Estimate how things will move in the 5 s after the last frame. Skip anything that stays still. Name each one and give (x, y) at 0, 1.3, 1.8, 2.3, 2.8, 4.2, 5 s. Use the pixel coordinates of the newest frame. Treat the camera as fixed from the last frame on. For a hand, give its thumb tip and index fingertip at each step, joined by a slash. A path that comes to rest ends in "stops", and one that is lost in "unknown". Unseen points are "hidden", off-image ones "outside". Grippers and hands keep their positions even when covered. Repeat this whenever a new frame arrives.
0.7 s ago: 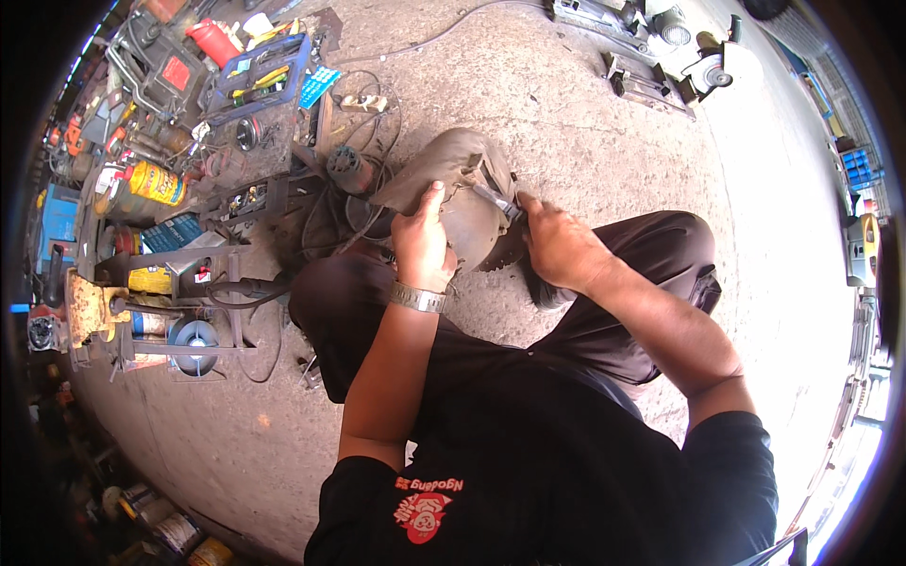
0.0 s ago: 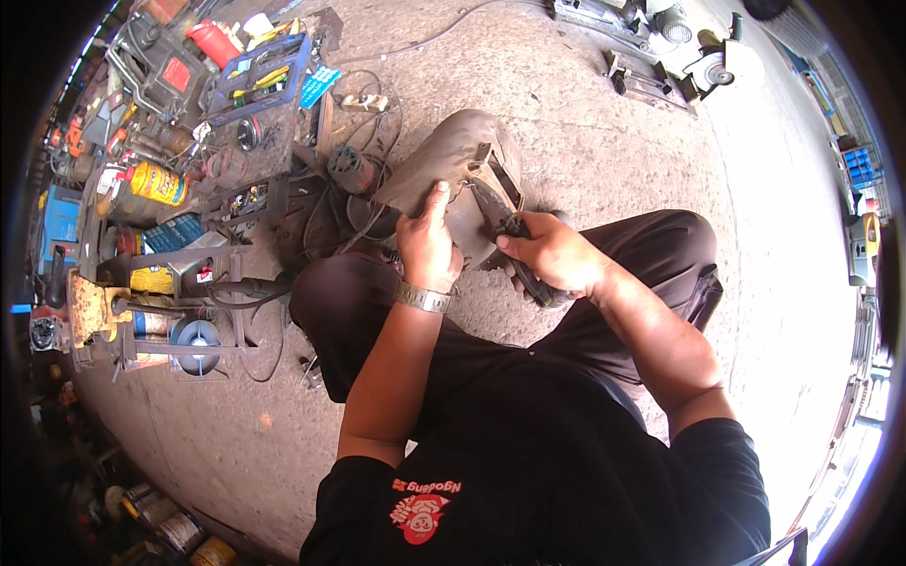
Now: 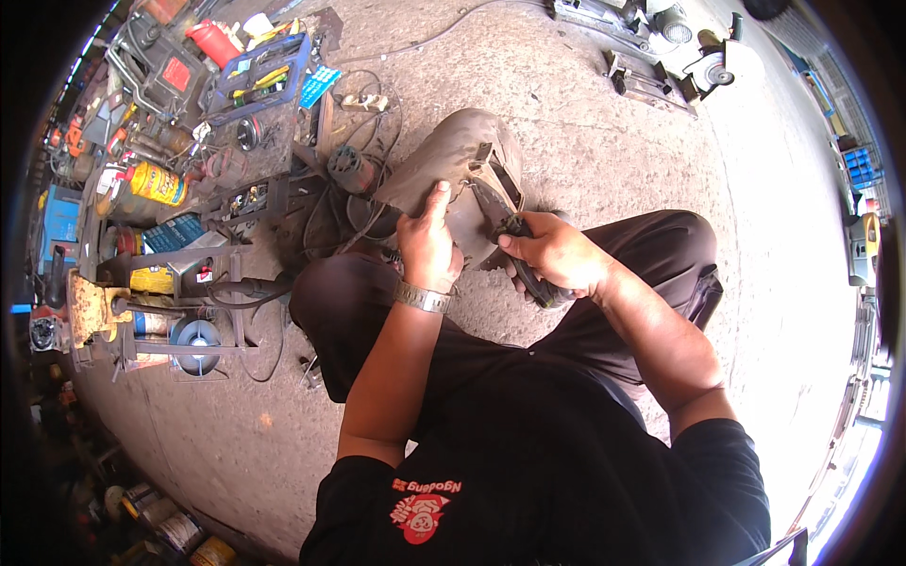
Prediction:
gray welding helmet with a flap: (459, 181) (455, 207) (457, 211) (443, 190) (444, 165) (481, 172) (477, 167)
dark-handled pliers: (510, 229) (507, 191) (506, 192) (519, 225) (510, 254) (530, 181) (527, 179)
left hand: (439, 180)/(449, 182) (447, 185)/(447, 182) (449, 190)/(451, 188) (467, 210)/(464, 212) (456, 209)/(455, 206) (454, 210)/(454, 188) (467, 208)/(453, 177)
right hand: (499, 242)/(504, 251) (543, 198)/(522, 162) (542, 203)/(521, 170) (540, 243)/(537, 229) (513, 248)/(483, 271) (508, 211)/(517, 185) (508, 209)/(520, 181)

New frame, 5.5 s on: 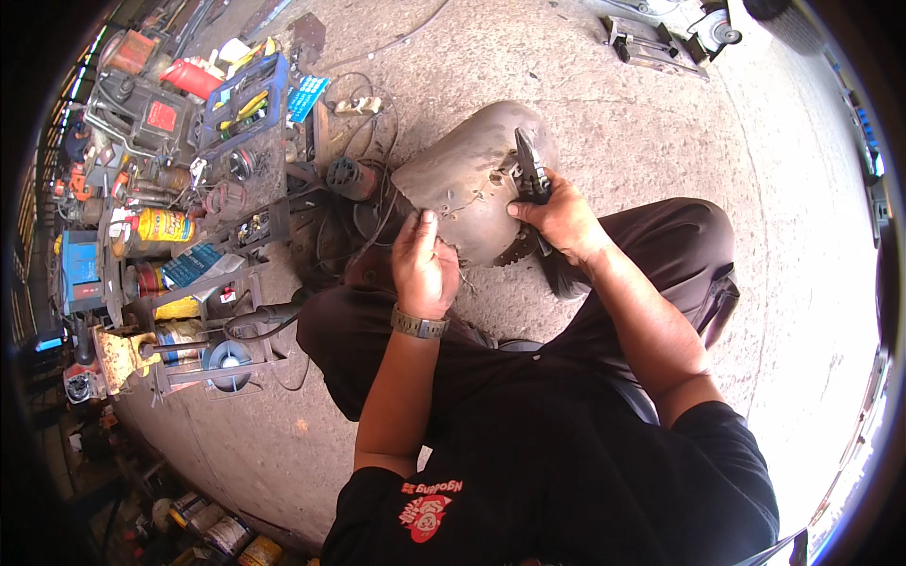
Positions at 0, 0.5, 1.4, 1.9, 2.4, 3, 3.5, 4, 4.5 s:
gray welding helmet with a flap: (473, 181) (472, 169) (476, 197) (479, 204) (471, 208) (468, 203) (479, 209) stops
dark-handled pliers: (534, 175) (535, 174) (529, 186) (524, 193) (517, 203) (512, 205) (524, 206) stops
left hand: (426, 217)/(433, 206) (433, 217)/(439, 203) (462, 215)/(469, 200) (460, 214)/(469, 201) (463, 212)/(469, 203) (466, 207)/(475, 202) (480, 214)/(492, 209) stops
right hand: (508, 209)/(517, 182) (514, 208)/(524, 178) (512, 223)/(516, 196) (513, 227)/(520, 198) (512, 227)/(523, 201) (508, 227)/(522, 205) (516, 229)/(531, 211) (518, 229)/(533, 209) (513, 232)/(526, 210)

